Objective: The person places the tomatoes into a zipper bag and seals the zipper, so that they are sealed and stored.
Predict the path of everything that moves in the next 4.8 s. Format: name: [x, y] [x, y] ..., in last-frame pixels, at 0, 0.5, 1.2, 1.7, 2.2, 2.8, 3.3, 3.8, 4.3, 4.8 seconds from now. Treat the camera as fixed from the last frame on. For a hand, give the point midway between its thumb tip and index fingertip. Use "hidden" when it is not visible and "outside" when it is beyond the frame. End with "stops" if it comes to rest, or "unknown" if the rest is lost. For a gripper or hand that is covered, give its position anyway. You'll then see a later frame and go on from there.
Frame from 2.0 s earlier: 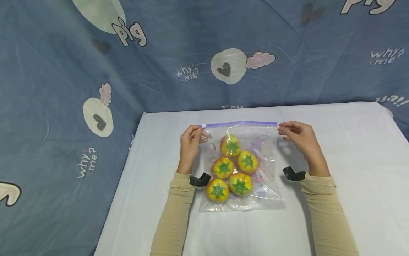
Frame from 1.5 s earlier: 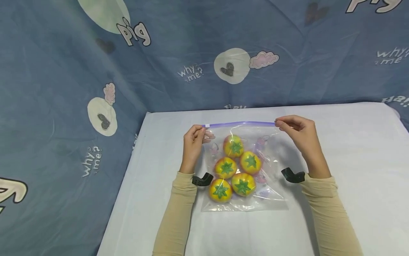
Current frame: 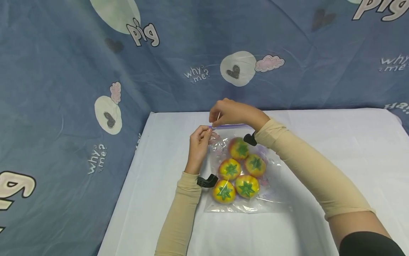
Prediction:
right hand: [206, 126] [205, 129] [207, 130] [209, 130] [211, 130] [213, 130] [215, 130] [218, 129] [219, 130] [222, 130]

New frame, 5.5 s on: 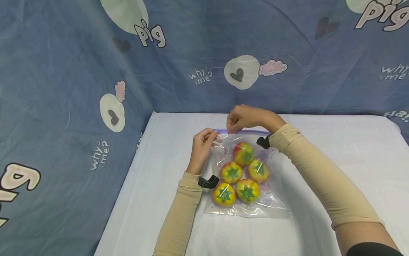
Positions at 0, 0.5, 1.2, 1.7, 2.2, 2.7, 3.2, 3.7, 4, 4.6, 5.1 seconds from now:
right hand: [223, 132] [226, 132] [230, 131] [234, 131] [237, 132] [240, 132] [244, 132] [248, 132] [250, 132] [256, 132] [261, 132]

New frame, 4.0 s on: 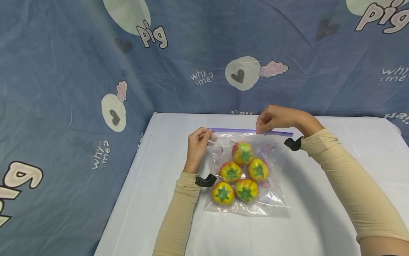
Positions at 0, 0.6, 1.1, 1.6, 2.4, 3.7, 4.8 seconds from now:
right hand: [251, 132] [257, 133] [262, 133] [266, 132] [274, 133] [271, 136] [263, 137]

